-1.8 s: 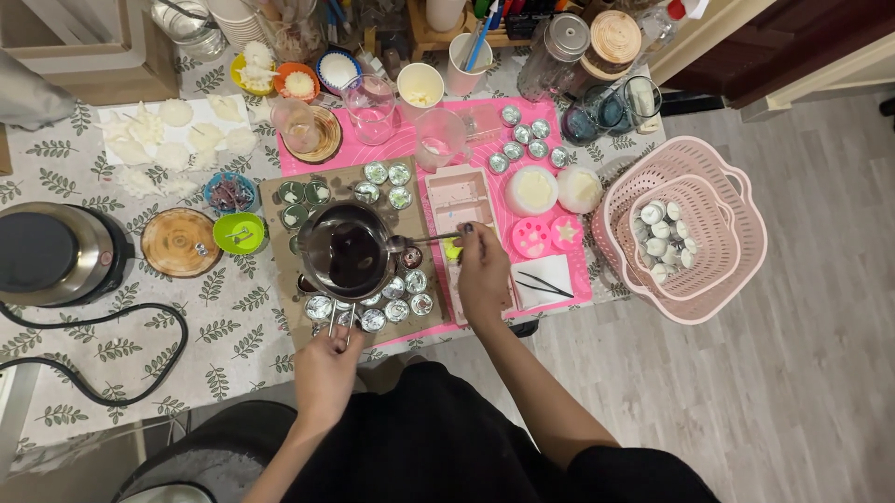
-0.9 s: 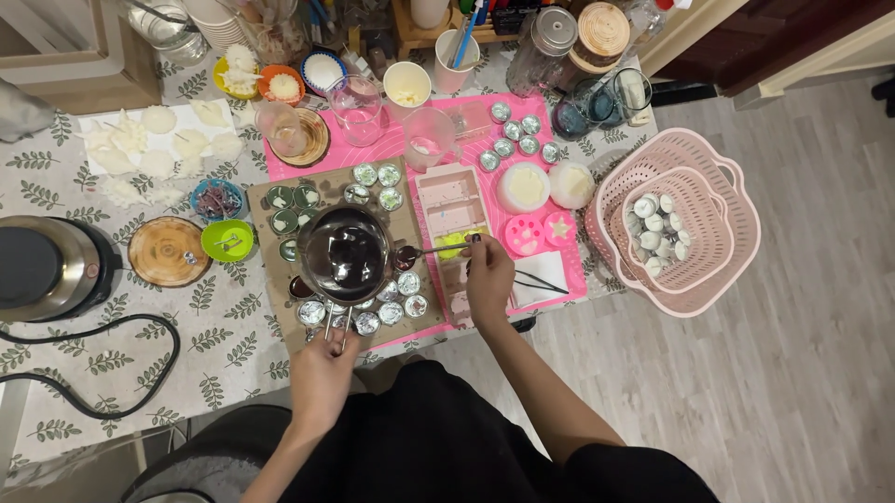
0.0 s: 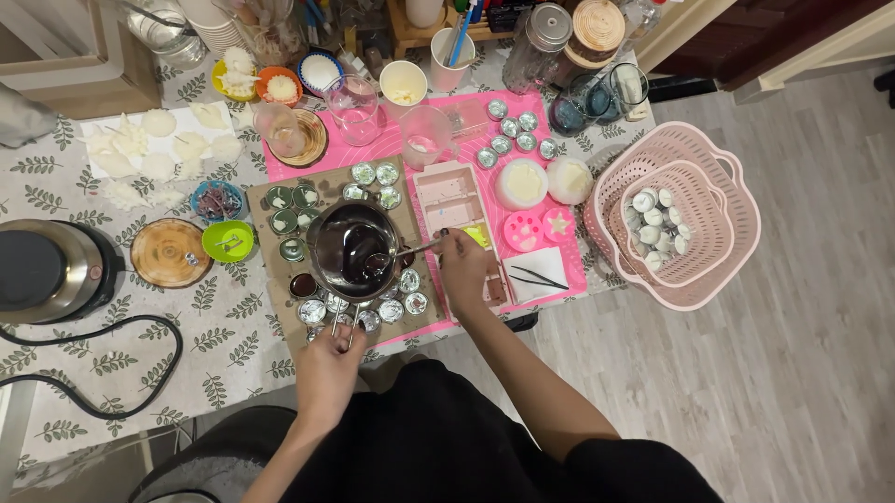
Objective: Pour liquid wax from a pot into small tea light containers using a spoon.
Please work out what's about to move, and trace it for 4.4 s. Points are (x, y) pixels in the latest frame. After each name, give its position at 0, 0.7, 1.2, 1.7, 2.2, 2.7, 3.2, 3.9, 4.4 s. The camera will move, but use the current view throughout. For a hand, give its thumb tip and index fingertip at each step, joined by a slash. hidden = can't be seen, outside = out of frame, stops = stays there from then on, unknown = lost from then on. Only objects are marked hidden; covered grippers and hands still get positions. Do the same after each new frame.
steel wax melting pot: (354, 250) (329, 255) (280, 282) (237, 303) (244, 305) (248, 301) (242, 301) (258, 296) (243, 298)
long metal spoon: (411, 251) (415, 236) (335, 266) (349, 275) (339, 280) (325, 284) (342, 284) (329, 281) (338, 284)
left hand: (361, 331)/(352, 341) (342, 341)/(337, 347) (302, 364)/(300, 376) (266, 382)/(264, 396) (268, 386)/(263, 404) (271, 386)/(268, 395) (269, 381)/(266, 393) (276, 379)/(275, 394) (270, 378)/(268, 391)
right hand: (443, 235)/(434, 236) (454, 232)/(449, 223) (360, 247)/(355, 247) (381, 258)/(377, 257) (379, 267)/(373, 261) (350, 265)/(344, 262) (376, 273)/(370, 268) (350, 263)/(344, 261) (372, 275)/(368, 270)

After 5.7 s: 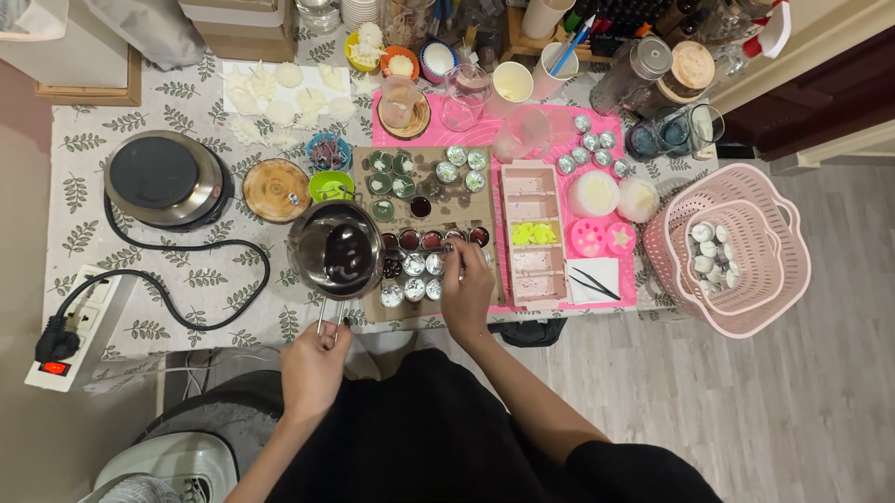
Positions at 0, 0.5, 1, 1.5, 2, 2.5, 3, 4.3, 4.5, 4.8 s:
steel wax melting pot: (337, 250) (363, 248) (358, 249) (375, 251) (364, 251) (361, 250) (374, 249) (379, 242) (374, 243) (372, 243)
long metal spoon: (418, 250) (415, 253) (444, 262) (421, 249) (436, 257) (428, 251) (427, 254) (433, 245) (453, 254) (456, 259)
left hand: (345, 327)/(339, 341) (364, 324)/(354, 340) (363, 326)/(352, 339) (373, 329)/(363, 336) (366, 327)/(356, 342) (365, 328)/(356, 339) (372, 326)/(361, 340) (373, 321)/(363, 331) stops
right hand: (452, 250)/(447, 242) (444, 242)/(435, 242) (475, 263)/(469, 258) (445, 243)/(443, 234) (469, 252)/(460, 253) (465, 247)/(462, 239) (454, 248)/(443, 245) (463, 237)/(455, 235) (486, 246)/(473, 246) (489, 257)/(485, 250)

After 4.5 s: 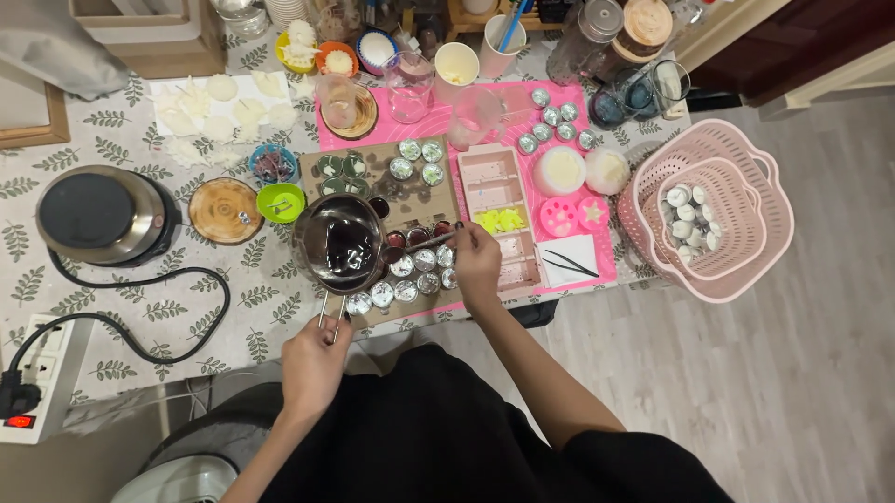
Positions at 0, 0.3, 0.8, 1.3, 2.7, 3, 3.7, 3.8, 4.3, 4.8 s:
steel wax melting pot: (341, 243) (339, 244) (354, 244) (341, 244) (344, 245) (359, 247) (342, 250) (338, 250) (365, 245) (363, 246)
long metal spoon: (427, 243) (428, 249) (403, 239) (433, 248) (434, 252) (408, 240) (430, 250) (427, 253) (420, 242) (459, 254)
left hand: (345, 321)/(338, 332) (345, 321)/(337, 334) (355, 326)/(347, 331) (347, 323)/(338, 334) (350, 324)/(340, 337) (360, 328)/(352, 338) (350, 329)/(342, 340) (348, 330)/(340, 342) (364, 327)/(357, 336) (363, 325)/(353, 335)
right hand: (459, 231)/(447, 233) (460, 243)/(457, 236) (430, 224)/(425, 221) (466, 240)/(458, 240) (463, 253)/(459, 243) (438, 231)/(434, 224) (463, 244)/(458, 239) (460, 250)/(457, 241) (443, 230)/(437, 226) (494, 247)/(484, 245)

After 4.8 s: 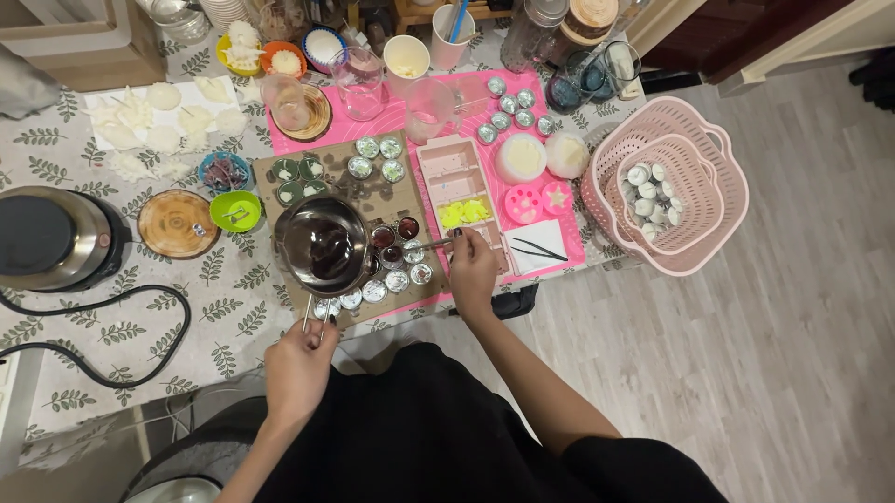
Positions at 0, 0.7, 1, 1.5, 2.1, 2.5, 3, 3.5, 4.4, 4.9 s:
steel wax melting pot: (324, 246) (347, 238) (343, 241) (320, 245) (353, 236) (324, 244) (339, 238) (358, 238) (370, 237) (361, 237)
long metal spoon: (425, 246) (396, 234) (401, 243) (417, 243) (409, 236) (423, 246) (394, 233) (416, 243) (415, 234) (440, 245)
left hand: (331, 326)/(322, 336) (346, 322)/(340, 329) (343, 323)/(335, 332) (328, 325)/(321, 336) (351, 319)/(345, 327) (332, 324)/(325, 333) (340, 322)/(332, 333) (353, 318)/(346, 323) stops
right hand: (459, 235)/(450, 234) (422, 221)/(417, 215) (439, 229)/(429, 227) (447, 241)/(447, 230) (434, 225)/(427, 226) (457, 237)/(447, 234) (427, 224)/(424, 220) (451, 234)/(440, 238) (448, 223)/(442, 221) (476, 236)/(467, 236)

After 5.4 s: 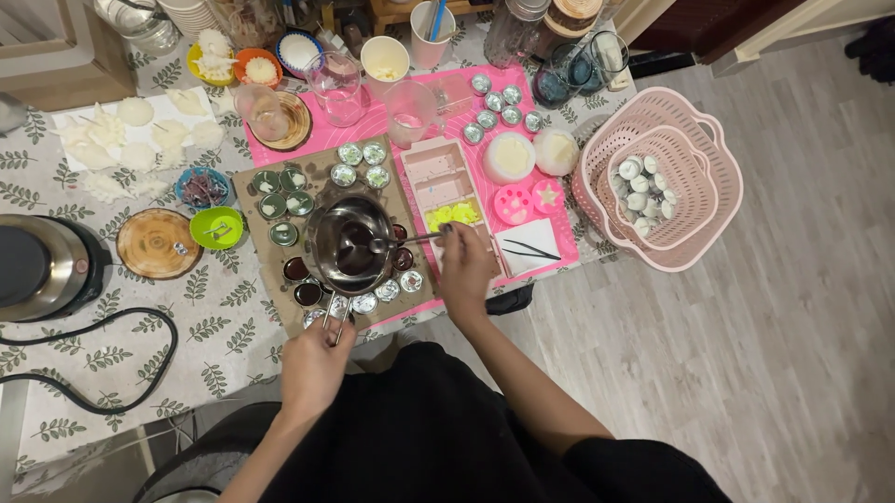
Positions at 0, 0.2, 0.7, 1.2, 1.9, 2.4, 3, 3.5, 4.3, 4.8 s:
long metal spoon: (413, 239) (403, 237) (431, 245) (407, 237) (429, 246) (407, 242) (420, 259) (441, 266) (419, 258) (440, 265)
right hand: (452, 232)/(448, 224) (430, 226)/(426, 222) (467, 236)/(456, 236) (444, 229)/(439, 223) (464, 237)/(455, 238) (450, 230)/(442, 227) (453, 245)/(445, 247) (471, 260)/(468, 255) (457, 249)/(446, 246) (467, 263)/(465, 255)

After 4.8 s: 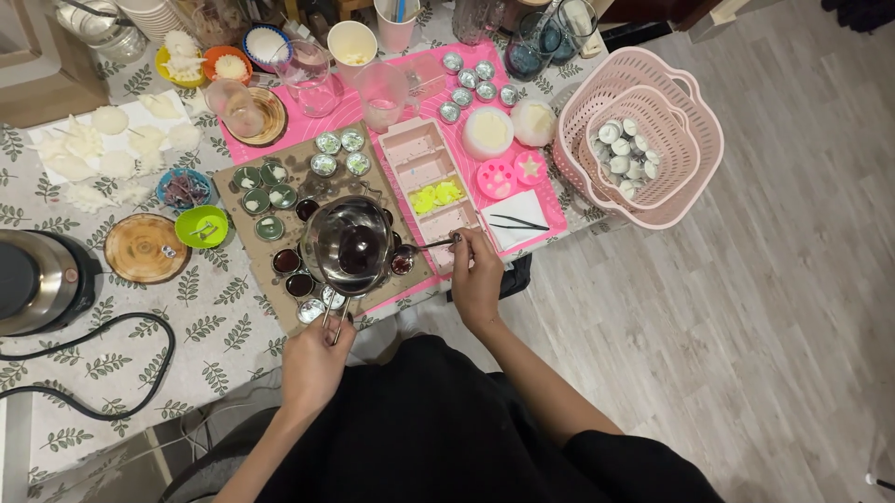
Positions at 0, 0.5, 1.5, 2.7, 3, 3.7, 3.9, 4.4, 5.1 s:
steel wax melting pot: (348, 246) (345, 248) (332, 251) (329, 251) (326, 251) (318, 254) (320, 257) (310, 258) (306, 263)
long metal spoon: (431, 245) (392, 242) (380, 239) (381, 237) (382, 248) (398, 247) (369, 241) (372, 257) (352, 249)
left hand: (348, 324)/(338, 328) (345, 328)/(335, 329) (333, 332)/(326, 333) (329, 333)/(320, 336) (327, 331)/(319, 333) (317, 335)/(309, 337) (316, 338)/(309, 340) (308, 338)/(298, 344) (308, 345)/(297, 350)
right hand: (458, 240)/(455, 233) (420, 227)/(415, 223) (411, 228)/(406, 221) (410, 225)/(405, 221) (416, 234)/(408, 234) (435, 237)/(427, 234) (399, 228)/(391, 225) (405, 238)/(395, 240) (382, 242)/(378, 233)

